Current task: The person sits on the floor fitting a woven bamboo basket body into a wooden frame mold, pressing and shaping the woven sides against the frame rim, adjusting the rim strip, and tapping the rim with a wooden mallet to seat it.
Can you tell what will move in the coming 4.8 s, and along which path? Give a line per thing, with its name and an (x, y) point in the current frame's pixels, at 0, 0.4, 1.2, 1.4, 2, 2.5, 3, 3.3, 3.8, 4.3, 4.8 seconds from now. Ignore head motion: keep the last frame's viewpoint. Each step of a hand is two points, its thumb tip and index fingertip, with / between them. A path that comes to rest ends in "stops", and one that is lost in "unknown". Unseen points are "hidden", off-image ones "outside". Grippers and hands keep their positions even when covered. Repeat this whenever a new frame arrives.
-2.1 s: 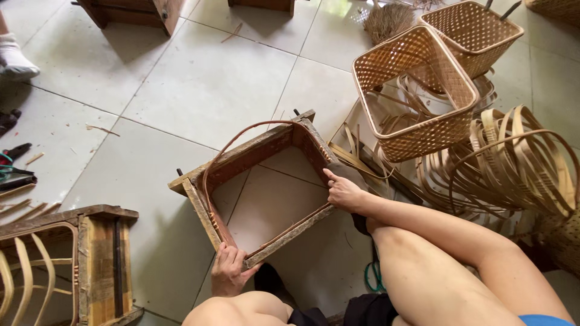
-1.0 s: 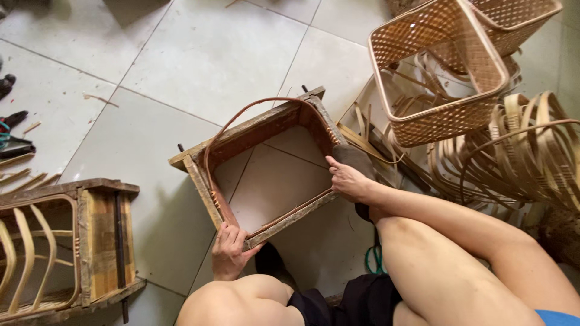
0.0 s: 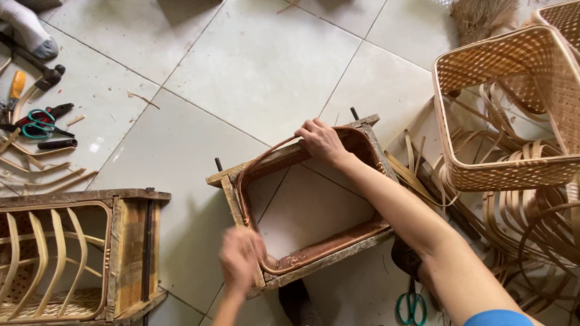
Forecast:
wooden frame mold: (304, 201) (307, 203) (309, 204) (307, 201) (310, 201) (311, 201) (315, 199) (313, 199) (319, 204) (318, 193) (322, 195)
reddish bamboo rim hoop: (292, 139) (292, 146) (300, 162) (300, 163) (309, 162) (311, 165) (312, 163) (310, 162) (317, 161) (316, 152) (317, 157)
left hand: (262, 238)/(254, 240) (247, 198)/(233, 204) (247, 193)/(235, 194) (264, 182)/(250, 175) (317, 167)/(310, 164) (318, 170)/(311, 166) (316, 166)/(309, 163) (315, 164)/(309, 158) (322, 167)/(313, 159) (326, 155)/(320, 151) (329, 159)/(326, 156)
right hand: (302, 137)/(298, 133) (308, 141)/(296, 139) (313, 162)/(306, 159) (316, 162)/(307, 159) (382, 156)/(375, 130) (379, 157)/(372, 132) (314, 248)/(304, 234) (306, 270)/(294, 256) (419, 211)/(404, 198) (410, 217)/(396, 206) (381, 149)/(374, 124)

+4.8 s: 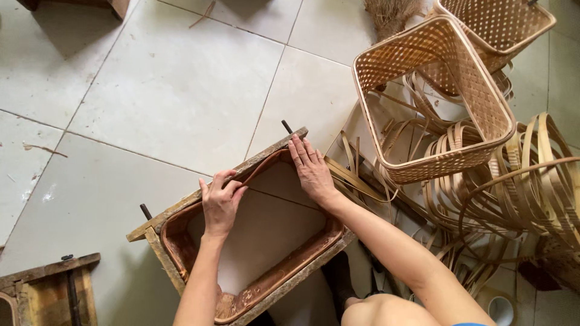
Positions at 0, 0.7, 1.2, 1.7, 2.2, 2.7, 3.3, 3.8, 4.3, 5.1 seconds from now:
wooden frame mold: (245, 234) (251, 227) (254, 229) (260, 225) (265, 224) (265, 224) (264, 226) (270, 219) (282, 213) (276, 200)
reddish bamboo rim hoop: (237, 186) (240, 181) (238, 178) (241, 186) (250, 173) (284, 244) stops
left hand: (245, 189)/(240, 186) (245, 180)/(239, 175) (243, 181)/(237, 173) (238, 198)/(232, 187) (245, 184)/(242, 174) (260, 203)/(249, 178) (220, 269)/(212, 248) (186, 215)/(163, 207) (213, 248)/(206, 239) (202, 247)/(195, 240)
right hand: (304, 165)/(289, 139) (304, 162)/(292, 137) (307, 165)/(295, 140) (285, 173)/(276, 155) (275, 172)/(260, 164) (292, 224)/(278, 210) (325, 201)/(317, 181) (333, 161)/(331, 152) (335, 173)/(331, 160) (339, 162)/(332, 154)

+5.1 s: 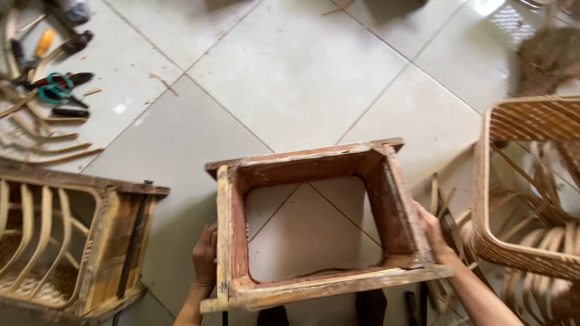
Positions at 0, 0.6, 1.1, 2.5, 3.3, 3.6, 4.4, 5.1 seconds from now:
wooden frame mold: (319, 225) (287, 220) (304, 224) (325, 256) (325, 256) (323, 254) (315, 251) (306, 257)
tan bamboo rim hoop: outside outside outside (345, 172) (333, 172) (331, 174) (322, 187) (307, 200)
left hand: (223, 238)/(220, 227) outside (321, 302)/(324, 292) (269, 300)/(274, 289) (275, 320)/(263, 298) (276, 320)/(263, 298) (276, 320)/(262, 301) (272, 319)/(261, 303)
right hand: (409, 216)/(405, 202) (443, 320)/(446, 314) outside (335, 319)/(329, 311) (324, 300)/(319, 291) (325, 305)/(321, 295) (402, 274)/(407, 250) (406, 296)/(404, 291)

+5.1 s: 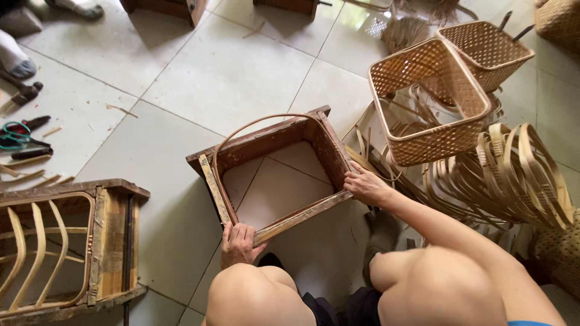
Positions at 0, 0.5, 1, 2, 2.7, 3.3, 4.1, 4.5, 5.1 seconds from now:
wooden frame mold: (275, 179) (280, 172) (278, 174) (282, 178) (280, 177) (280, 179) (280, 172) (296, 168) (297, 162)
tan bamboo rim hoop: (260, 119) (267, 115) (271, 114) (273, 146) (271, 136) (278, 147) (281, 141) (286, 136) (288, 134)
left hand: (264, 243)/(252, 230) (271, 238)/(256, 230) (276, 241)/(258, 232) (225, 172)/(207, 173) (264, 148)/(265, 136) (280, 149)/(270, 147) (283, 144)/(277, 141) (295, 141)/(279, 117) (299, 136)/(281, 125)
right hand: (354, 191)/(352, 189) (351, 190)/(356, 186) (289, 127)/(276, 118) (284, 147)/(274, 143) (275, 143)/(272, 136) (339, 142)/(340, 117) (365, 192)/(352, 182) (294, 238)/(270, 217) (307, 211)/(304, 205)

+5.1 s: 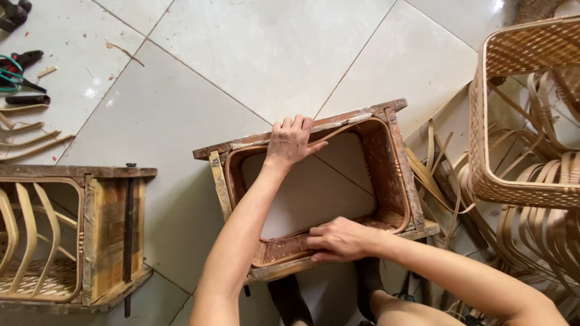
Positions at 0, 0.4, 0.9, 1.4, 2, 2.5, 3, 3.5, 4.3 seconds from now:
left hand: (326, 143)/(305, 124) (325, 141)/(302, 126) (325, 152)/(307, 123) (330, 246)/(327, 237) (336, 260)/(323, 235) (327, 269)/(326, 235) (328, 267)/(329, 241) (330, 262)/(330, 236) (336, 260)/(336, 232)
right hand: (312, 260)/(311, 247) (312, 249)/(315, 242) (324, 256)/(313, 236) (396, 238)/(401, 235) (397, 238)/(398, 235) (369, 265)/(347, 228) (364, 250)/(347, 234) (303, 154)/(292, 123) (289, 133)/(293, 121)

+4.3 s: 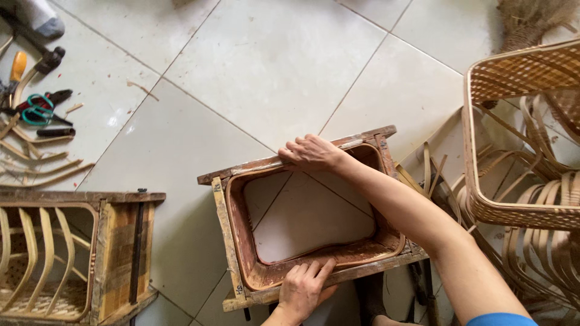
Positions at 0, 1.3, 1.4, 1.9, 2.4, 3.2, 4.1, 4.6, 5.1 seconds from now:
tan bamboo rim hoop: (299, 164) (304, 166) (307, 167) (295, 160) (283, 300) stops
woven bamboo basket body band: hidden hidden hidden outside outside outside (311, 242) (297, 224) (296, 210)
left hand: (332, 290)/(330, 260) (329, 293)/(328, 261) (327, 292)/(328, 263) (332, 262)/(327, 233) outside outside outside (275, 220)/(289, 182) (286, 179)/(290, 156)
right hand: (285, 162)/(289, 150) (346, 285)/(342, 260) (347, 289)/(342, 264) (349, 254)/(336, 233) (321, 234)/(313, 211) (371, 241)/(364, 212) (308, 199)/(306, 185) (320, 171)/(303, 161) (320, 172)/(306, 168)

